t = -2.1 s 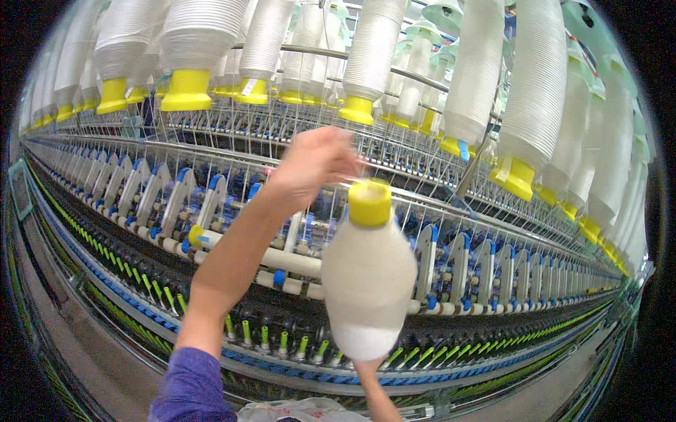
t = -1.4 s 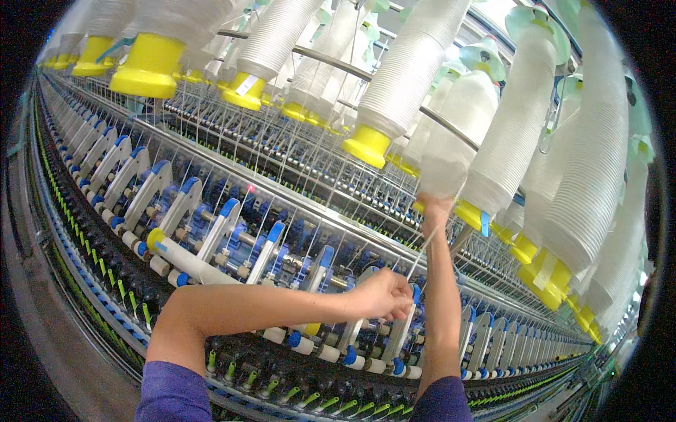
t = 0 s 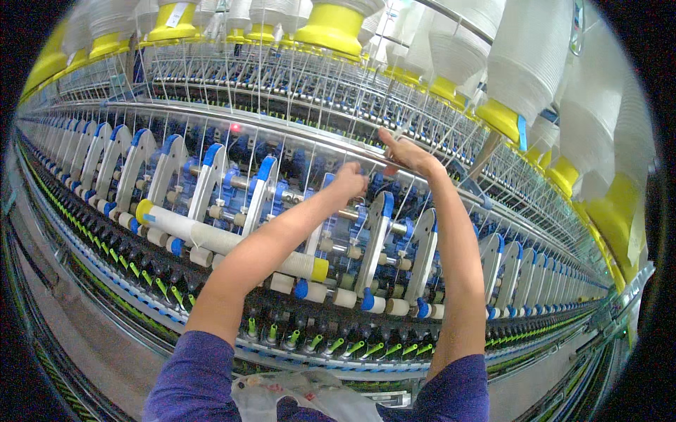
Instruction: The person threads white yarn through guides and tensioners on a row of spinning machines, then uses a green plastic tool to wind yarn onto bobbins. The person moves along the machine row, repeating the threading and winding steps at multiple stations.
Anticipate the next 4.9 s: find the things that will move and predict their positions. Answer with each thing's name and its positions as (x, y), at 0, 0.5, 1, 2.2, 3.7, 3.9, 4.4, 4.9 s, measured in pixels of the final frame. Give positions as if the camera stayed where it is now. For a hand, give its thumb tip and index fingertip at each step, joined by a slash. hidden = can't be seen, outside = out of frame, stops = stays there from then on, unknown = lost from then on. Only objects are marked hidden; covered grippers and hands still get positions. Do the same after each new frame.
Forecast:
short strand of white roving: hidden hidden (407, 220) (401, 292) (273, 319) (253, 319) (241, 337) hidden
left hand: (372, 176)/(373, 177) (388, 181)/(388, 184) (393, 200)/(388, 205) (344, 240)/(347, 237) (272, 309)/(273, 302) (258, 315)/(259, 309) (238, 346)/(244, 344) (251, 403)/(250, 401)
right hand: (378, 134)/(390, 146) (395, 185)/(390, 187) (399, 208)/(392, 213) (407, 270)/(392, 277) (303, 303)/(264, 277) (271, 302)/(248, 282) (246, 334)/(235, 331) (301, 401)/(302, 397)

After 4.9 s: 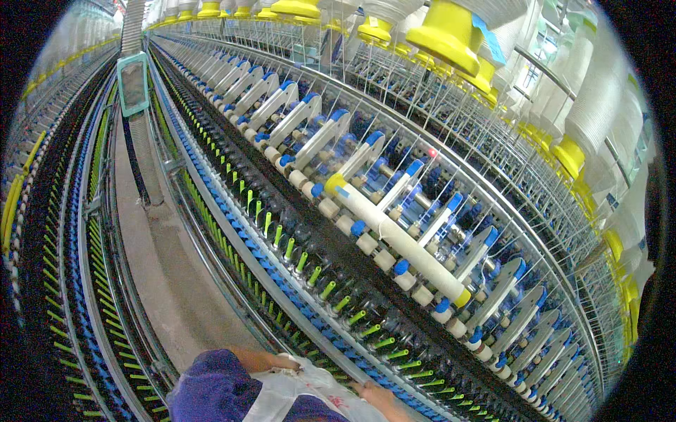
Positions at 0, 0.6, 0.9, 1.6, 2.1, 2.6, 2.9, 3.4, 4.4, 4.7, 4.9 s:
yellow bobbin tube with leftover white roving: (399, 238) (401, 242) (368, 257) (109, 344) (123, 356) (142, 379) (131, 334) (137, 284) (123, 159) (78, 189) (42, 210)
left hand: (294, 378)/(293, 376) (401, 233)/(400, 234) (364, 216)/(352, 203) (31, 264)/(49, 243) (53, 293)/(63, 286) (157, 378)/(162, 377) (180, 366)/(185, 363) (174, 373)/(178, 364) (141, 286)/(142, 289) (89, 213)/(82, 212) (60, 212)/(54, 215)
right hand: (359, 397)/(360, 394) (362, 400)/(358, 395) (344, 396)/(337, 388) (164, 306)/(162, 302) (75, 305)/(72, 300) (216, 385)/(205, 382) (173, 333)/(171, 336) (146, 293)/(139, 303) (130, 168)/(121, 173) (103, 182)/(106, 186) (111, 201)/(114, 208)

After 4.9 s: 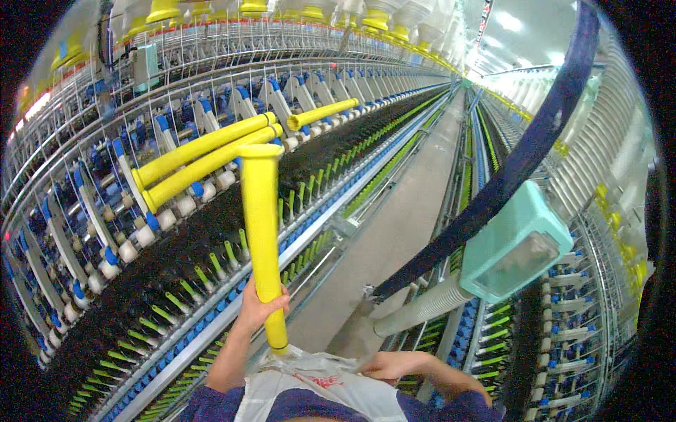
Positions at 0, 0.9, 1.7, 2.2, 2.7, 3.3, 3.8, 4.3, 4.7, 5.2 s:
yellow bobbin tube with leftover white roving: (263, 248) (216, 265) (254, 319) outside hidden hidden hidden hidden hidden hidden
yellow bobbin tube: (322, 112) (318, 102) (222, 306) hidden hidden hidden hidden hidden hidden hidden
pair of yellow bobbin tubes: (206, 158) (206, 158) (197, 162) outside hidden hidden hidden hidden hidden hidden
left hand: (288, 301)/(277, 277) (240, 255)/(222, 254) (272, 298)/(234, 286) outside/(220, 416) unknown
right hand: (367, 377)/(361, 377) (321, 106)/(314, 91) (253, 149)/(230, 119) (266, 318)/(206, 345) unknown

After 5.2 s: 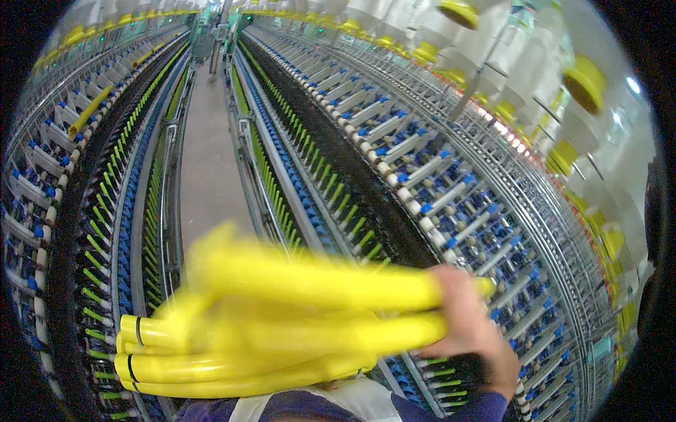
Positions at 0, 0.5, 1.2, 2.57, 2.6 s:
pair of yellow bobbin tubes: (327, 306) (151, 215) (136, 131) hidden hidden
yellow bobbin tube: (90, 111) (90, 111) (103, 102) (179, 57) (180, 56)
yellow bobbin tube: (144, 57) (144, 57) (144, 57) (158, 47) (156, 50)
left hand: (255, 313)/(290, 336) (150, 192)/(188, 193) (122, 125)/(138, 108) (175, 56)/(183, 55) (176, 55)/(184, 54)
right hand: (417, 343)/(426, 283) (240, 151)/(220, 173) (108, 107)/(97, 99) (158, 51)/(154, 48) (159, 50)/(155, 47)

